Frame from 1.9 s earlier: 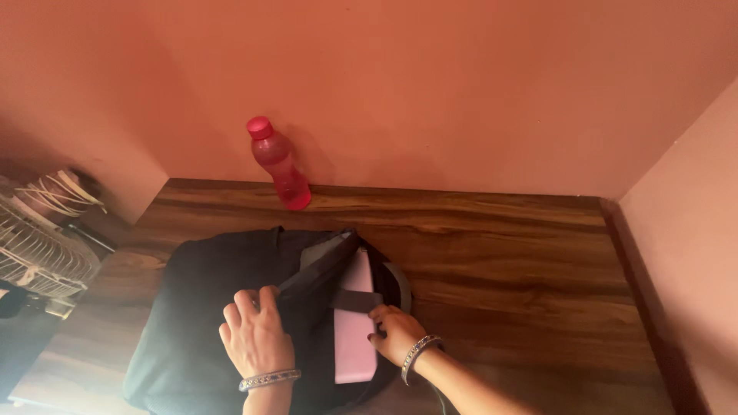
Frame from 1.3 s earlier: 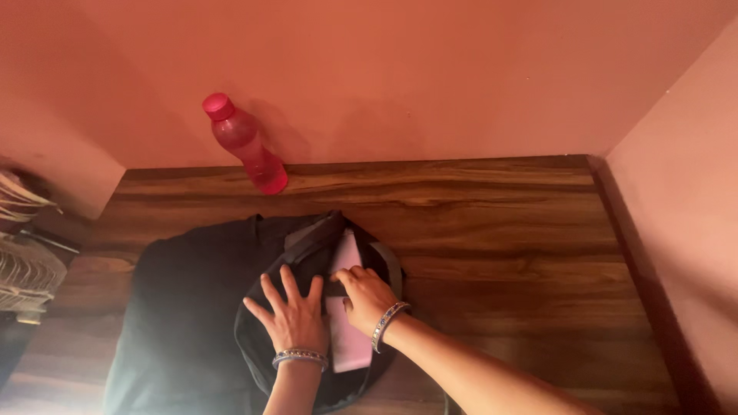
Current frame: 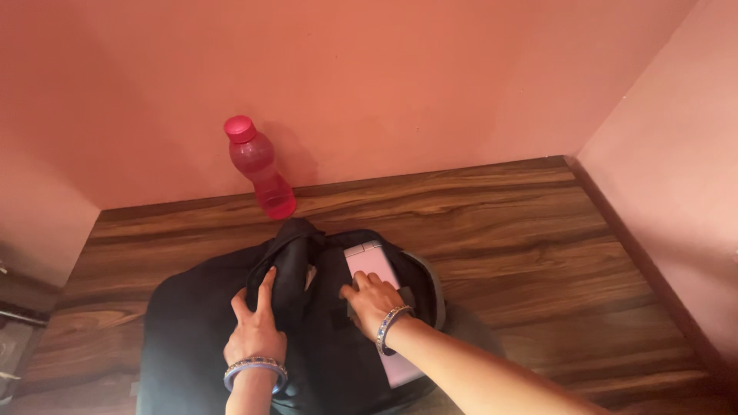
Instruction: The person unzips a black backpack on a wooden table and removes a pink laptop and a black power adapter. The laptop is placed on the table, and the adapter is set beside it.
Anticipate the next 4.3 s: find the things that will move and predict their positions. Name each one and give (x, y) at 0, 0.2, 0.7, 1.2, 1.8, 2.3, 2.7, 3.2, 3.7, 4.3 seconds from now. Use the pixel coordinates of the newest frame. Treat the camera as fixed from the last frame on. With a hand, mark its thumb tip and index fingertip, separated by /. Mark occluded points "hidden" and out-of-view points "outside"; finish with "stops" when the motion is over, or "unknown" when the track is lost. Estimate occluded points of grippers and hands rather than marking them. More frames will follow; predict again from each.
pink laptop: (375, 311) (375, 311) (375, 311) (375, 311) (375, 311) (387, 318) (387, 316) (387, 316) (390, 312) (384, 299)
left hand: (267, 339)/(270, 266) (266, 340)/(266, 276) (268, 338)/(264, 278) (270, 338)/(264, 281) (290, 325)/(316, 270) (376, 346)/(376, 317) (395, 374)/(380, 304) (388, 399)/(378, 299) (394, 396)/(380, 293) (375, 395)/(358, 286)
right hand: (359, 319)/(345, 295) (356, 311)/(354, 296) (382, 284)/(384, 287) (432, 293)/(419, 284) (401, 320)/(417, 308) (390, 341)/(412, 319) (383, 342)/(419, 326) (380, 334)/(413, 319) (391, 347)/(395, 311) (397, 336)/(412, 300)

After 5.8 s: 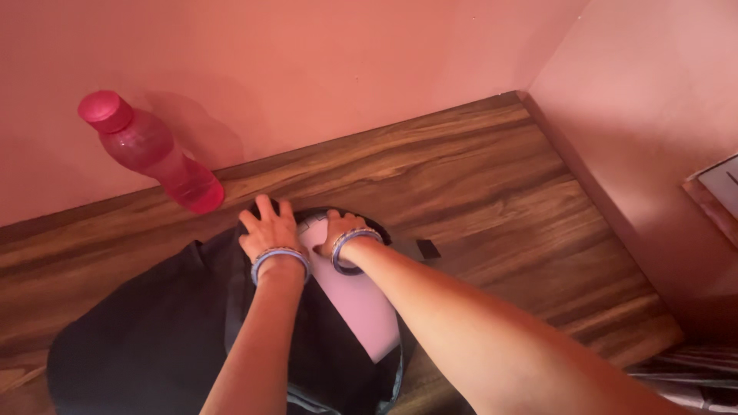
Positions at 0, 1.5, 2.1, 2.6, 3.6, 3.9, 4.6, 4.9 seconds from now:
pink laptop: (352, 294) (349, 302) (367, 311) (353, 315) (348, 309) (347, 316) (351, 310) (358, 305)
black backpack: (213, 334) (213, 322) (225, 330) (203, 346) (205, 392) stops
left hand: (297, 251)/(282, 206) (274, 243)/(247, 209) (328, 277)/(312, 228) (336, 334)/(321, 266) outside/(321, 318) outside/(320, 321) (302, 404)/(314, 314) (298, 408)/(315, 314)
right hand: (313, 252)/(334, 213) (330, 238)/(336, 227) (354, 255)/(364, 233) (385, 334)/(366, 293) (367, 358)/(381, 322) (363, 359)/(371, 325) (375, 352)/(389, 289) (393, 346)/(406, 284)

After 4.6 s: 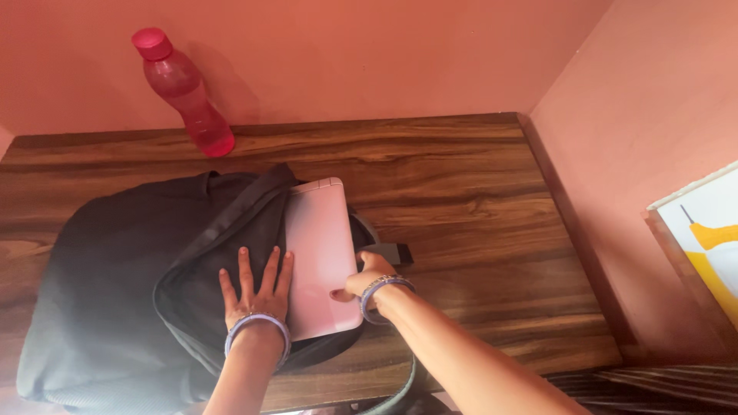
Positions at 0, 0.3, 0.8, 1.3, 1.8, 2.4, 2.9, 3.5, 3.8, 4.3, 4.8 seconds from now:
pink laptop: (319, 259) (327, 257) (330, 272) (336, 281) (338, 286) (341, 284) (342, 283) (342, 279) (335, 276) (333, 272) (337, 267)
black backpack: (179, 288) (181, 286) (183, 282) (196, 274) (205, 256) (207, 247) (202, 242) (195, 241) (191, 253) (180, 273) (182, 273)
left hand: (259, 320)/(286, 253) (255, 321)/(287, 252) (271, 320)/(290, 264) (307, 290)/(302, 272) (312, 225)/(315, 212) (306, 217)/(302, 214) (289, 209)/(285, 203) (299, 238)/(293, 209) (293, 304)/(289, 230) (306, 328)/(287, 237) (296, 333)/(292, 240)
right hand: (331, 298)/(358, 255) (347, 296)/(375, 254) (361, 309)/(377, 289) (336, 251)/(335, 231) (332, 250)/(345, 209) (346, 220)/(362, 227) (364, 214)/(374, 218) (371, 252)/(388, 233) (370, 271)/(396, 258) (350, 303)/(391, 262) (372, 288)/(396, 242)

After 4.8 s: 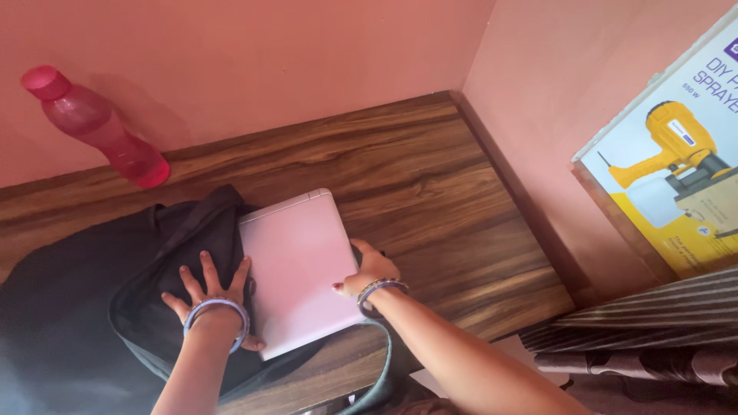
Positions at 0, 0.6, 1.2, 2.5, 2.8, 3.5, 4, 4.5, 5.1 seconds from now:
pink laptop: (297, 277) (301, 277) (307, 279) (320, 283) (318, 277) (311, 266) (308, 266) (309, 257) (310, 264)
black backpack: (127, 317) (129, 308) (152, 280) (147, 280) (142, 278) (142, 299) (148, 299) (143, 294) (153, 288)
left hand: (264, 352)/(245, 259) (261, 356)/(247, 264) (252, 241)/(276, 214) (252, 237)/(261, 215) (280, 289)/(266, 233) (284, 356)/(279, 248) (268, 364)/(275, 255) (257, 364)/(275, 257) (266, 273)/(268, 254)
right hand: (335, 290)/(354, 240) (349, 266)/(366, 241) (300, 234)/(329, 180) (351, 239)/(380, 201) (361, 266)/(381, 257) (354, 290)/(377, 265) (357, 283)/(377, 256) (369, 259)/(383, 235) (323, 239)/(328, 202)

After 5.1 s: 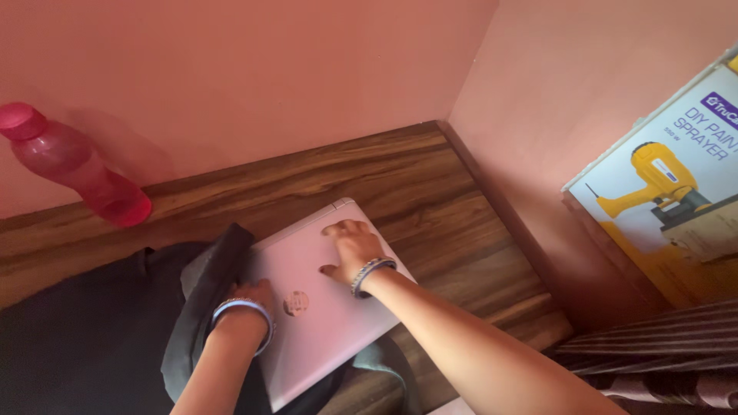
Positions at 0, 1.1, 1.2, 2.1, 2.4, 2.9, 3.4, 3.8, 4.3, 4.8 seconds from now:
pink laptop: (311, 300) (318, 301) (316, 302) (328, 304) (329, 306) (334, 295) (325, 295) (329, 293) (331, 287) (333, 294)
black backpack: (133, 340) (133, 345) (133, 347) (130, 339) (126, 340) (121, 350) (115, 390) (121, 392) (111, 390) (113, 376)
left hand: (260, 311)/(260, 290) (255, 322)/(251, 241) (258, 321)/(248, 240) (254, 310)/(235, 244) (253, 313)/(233, 248) (259, 326)/(244, 277) outside/(250, 316) outside/(254, 319) outside/(249, 322) (250, 344)/(245, 318)
right hand: (324, 272)/(327, 232) (276, 288)/(290, 229) (278, 288)/(291, 230) (300, 277)/(325, 230) (302, 277)/(319, 229) (295, 386)/(267, 328) (340, 369)/(274, 349) (346, 354)/(274, 345) (359, 353)/(285, 344) (300, 328)/(280, 296)

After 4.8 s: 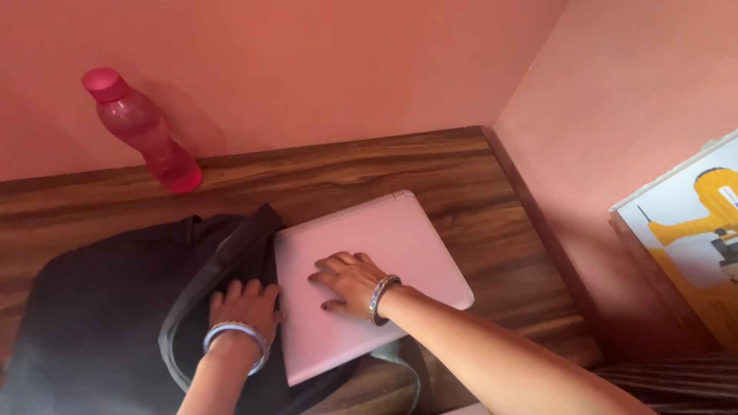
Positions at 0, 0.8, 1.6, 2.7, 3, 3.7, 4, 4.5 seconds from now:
pink laptop: (360, 282) (361, 286) (367, 292) (364, 276) (368, 270) (369, 266) (372, 272) (373, 274)
black backpack: (156, 323) (170, 298) (171, 293) (151, 320) (151, 331) (147, 327) (150, 320) (178, 284)
left hand: (276, 316)/(274, 292) (283, 255)/(285, 234) (280, 247)/(275, 226) (282, 383)/(276, 295) (257, 373)/(279, 298) (255, 367)/(269, 294) (279, 303)/(277, 297) (323, 241)/(307, 215)
right hand: (324, 310)/(310, 277) (301, 241)/(308, 225) (321, 239)/(327, 228) (349, 352)/(288, 311) (367, 348)/(298, 312) (386, 351)/(314, 311) (343, 316)/(313, 295) (353, 299)/(368, 259)

